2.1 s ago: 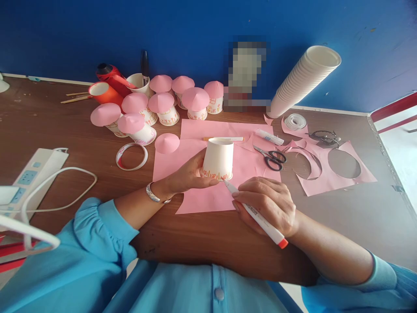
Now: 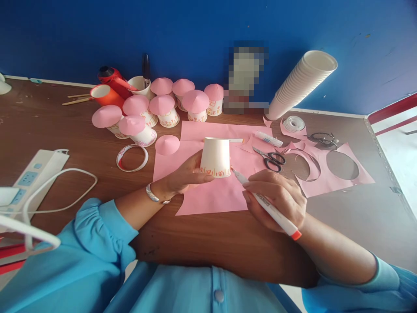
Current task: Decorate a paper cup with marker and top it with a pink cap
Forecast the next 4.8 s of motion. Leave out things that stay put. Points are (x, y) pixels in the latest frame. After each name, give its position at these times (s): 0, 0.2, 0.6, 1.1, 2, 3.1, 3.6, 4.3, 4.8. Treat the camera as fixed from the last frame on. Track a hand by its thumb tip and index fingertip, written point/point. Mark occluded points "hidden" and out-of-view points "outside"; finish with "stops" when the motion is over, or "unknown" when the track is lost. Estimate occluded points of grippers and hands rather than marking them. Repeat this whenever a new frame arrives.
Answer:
white paper cup with red and green drawings: (216, 157) (214, 155) (217, 159) (218, 161) (218, 160) (219, 161) (218, 161) (219, 165) (220, 166)
white marker with red end: (267, 205) (267, 205) (262, 212) (260, 212) (259, 212) (258, 211) (258, 211) (254, 166) (249, 165)
left hand: (220, 179)/(227, 159) (217, 174)/(226, 156) (222, 179)/(231, 156) (224, 182)/(226, 160) (223, 182)/(225, 161) (222, 182)/(224, 159) (222, 182)/(225, 159) (217, 185)/(231, 162) (228, 191)/(229, 153)
right hand: (246, 189)/(243, 190) (247, 189)/(245, 191) (243, 195)/(239, 197) (240, 194)/(239, 198) (240, 194)/(236, 199) (239, 193)/(236, 197) (239, 192)/(235, 197) (223, 191)/(237, 158) (226, 183)/(232, 157)

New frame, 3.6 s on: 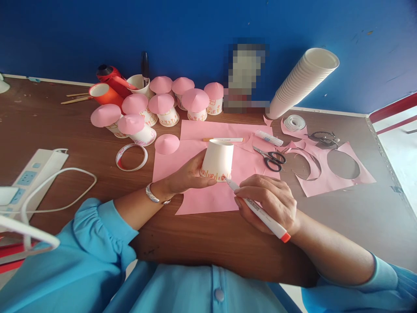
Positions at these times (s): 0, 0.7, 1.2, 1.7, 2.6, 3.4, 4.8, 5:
white marker with red end: (258, 210) (254, 165) (249, 164) (267, 200) (255, 205) (254, 206) (258, 207) (259, 205)
left hand: (222, 182)/(225, 158) (217, 185)/(231, 162) (228, 191)/(229, 152) (223, 180)/(222, 153) (225, 181)/(224, 154) (226, 182)/(224, 155) (223, 180)/(224, 154) (222, 180)/(225, 153)
right hand: (239, 192)/(235, 196) (223, 190)/(237, 157) (226, 182)/(232, 157) (251, 200)/(238, 179) (240, 194)/(238, 193) (239, 194)/(237, 193) (244, 195)/(239, 195) (245, 195)/(241, 194)

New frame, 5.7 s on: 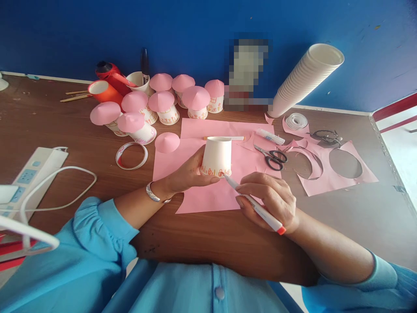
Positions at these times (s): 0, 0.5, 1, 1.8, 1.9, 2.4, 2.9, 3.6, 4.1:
white marker with red end: (254, 204) (255, 206) (254, 207) (263, 203) (263, 203) (261, 204) (260, 204) (261, 204) (266, 162)
right hand: (240, 193)/(238, 193) (239, 193)/(238, 195) (240, 196)/(237, 196) (248, 191)/(246, 191) (248, 191)/(245, 191) (246, 191)/(244, 193) (244, 191)/(243, 191) (244, 190)/(243, 191) (235, 184)/(249, 156)

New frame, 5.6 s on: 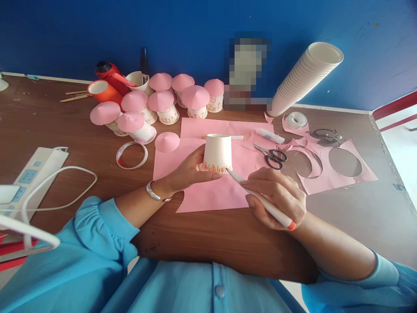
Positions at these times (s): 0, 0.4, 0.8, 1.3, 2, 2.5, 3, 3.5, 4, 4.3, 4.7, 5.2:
white marker with red end: (261, 199) (257, 201) (256, 201) (256, 199) (256, 201) (252, 160) (252, 157) (261, 198) (254, 204) stops
right hand: (249, 192)/(242, 187) (247, 192)/(240, 189) (245, 191)/(237, 189) (244, 189)/(238, 187) (245, 192)/(240, 190) (224, 186)/(236, 154) (228, 180)/(236, 152) (247, 195)/(241, 181) (240, 195)/(234, 191) stops

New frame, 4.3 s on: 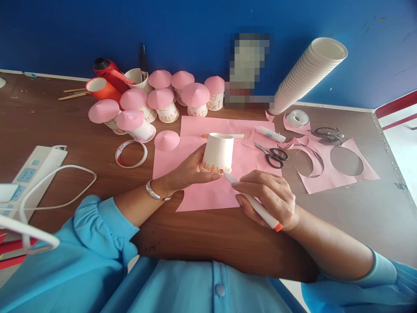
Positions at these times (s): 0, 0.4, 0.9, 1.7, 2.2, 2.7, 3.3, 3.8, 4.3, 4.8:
white marker with red end: (253, 202) (252, 201) (253, 201) (266, 197) (262, 200) (260, 202) (258, 202) (258, 198) (259, 201) (260, 160)
left hand: (226, 176)/(226, 152) (227, 178)/(227, 153) (225, 176)/(226, 153) (221, 173)/(227, 150) (221, 171)/(227, 152) (222, 172)/(225, 152) (223, 172)/(228, 152) (222, 173)/(229, 153) (222, 172)/(227, 153) (217, 178)/(230, 152)
right hand: (239, 193)/(234, 190) (240, 192)/(233, 188) (240, 192)/(233, 188) (247, 192)/(244, 182) (247, 189)/(246, 188) (244, 191)/(242, 190) (242, 189)/(240, 190) (243, 187)/(240, 186) (243, 189)/(239, 189) (227, 188)/(245, 150)

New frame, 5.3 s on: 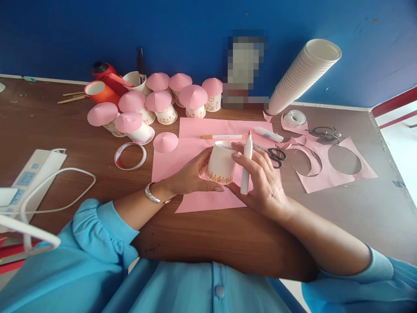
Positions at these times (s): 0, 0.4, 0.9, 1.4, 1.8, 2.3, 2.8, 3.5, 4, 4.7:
white paper cup with red and green drawings: (222, 163) (219, 156) (217, 156) (218, 156) (218, 156) (218, 156) stops
white marker with red end: (247, 163) (266, 190) (258, 204) (255, 205) (253, 204) (254, 202) (257, 204) (262, 200) (259, 201) (258, 199)
left hand: (224, 192)/(231, 148) (223, 179)/(225, 151) (224, 177)/(225, 153) (225, 177)/(224, 151) (225, 179)/(225, 150) (225, 178)/(225, 151) (224, 177)/(225, 151) (219, 175)/(224, 150) stops
right hand: (227, 179)/(232, 155) (248, 194)/(240, 171) (241, 191)/(241, 195) (239, 191)/(238, 195) (238, 190)/(236, 192) (238, 190)/(238, 191) (242, 191)/(238, 194) (245, 191)/(240, 189) (243, 191)/(237, 189) (243, 188)/(239, 189)

